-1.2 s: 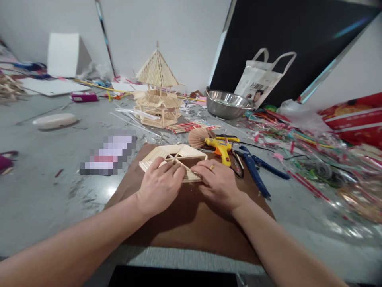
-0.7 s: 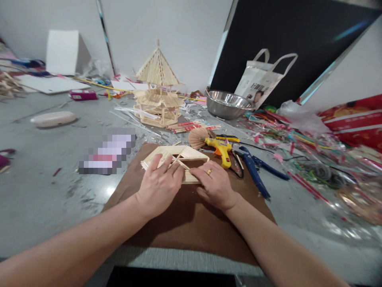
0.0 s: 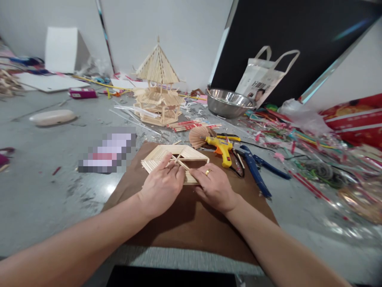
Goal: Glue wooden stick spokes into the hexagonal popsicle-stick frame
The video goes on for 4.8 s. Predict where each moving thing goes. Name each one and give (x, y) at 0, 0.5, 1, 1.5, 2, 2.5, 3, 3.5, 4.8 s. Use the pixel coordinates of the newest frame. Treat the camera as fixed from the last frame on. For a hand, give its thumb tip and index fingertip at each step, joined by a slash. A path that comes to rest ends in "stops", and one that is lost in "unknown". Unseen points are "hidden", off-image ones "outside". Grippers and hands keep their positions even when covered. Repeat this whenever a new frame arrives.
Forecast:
hexagonal wooden stick frame: (176, 163) (176, 164) (177, 163) (178, 165) (179, 168) (181, 173) stops
left hand: (180, 175)/(183, 172) (181, 175)/(184, 172) (189, 185)/(188, 171) (177, 175)/(180, 158) (176, 178)/(182, 162) (176, 193)/(180, 161) (178, 193)/(179, 160) (181, 189)/(179, 160) (163, 148)/(161, 158)
right hand: (195, 181)/(190, 173) (196, 180)/(190, 175) (190, 186)/(189, 174) (196, 180)/(191, 180) (196, 188)/(190, 192) (195, 182)/(192, 185) (193, 184)/(189, 186) (193, 183)/(189, 185) (204, 173)/(202, 176)

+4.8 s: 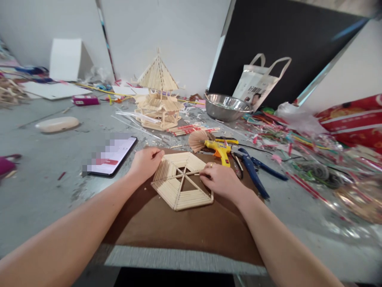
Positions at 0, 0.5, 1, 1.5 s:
left hand: (164, 152)/(162, 162) (165, 153)/(164, 155) (180, 146)/(177, 146) (186, 154)/(187, 155)
right hand: (204, 176)/(201, 178) (214, 159)/(213, 162) (223, 165)/(219, 166) (235, 158)/(233, 159)

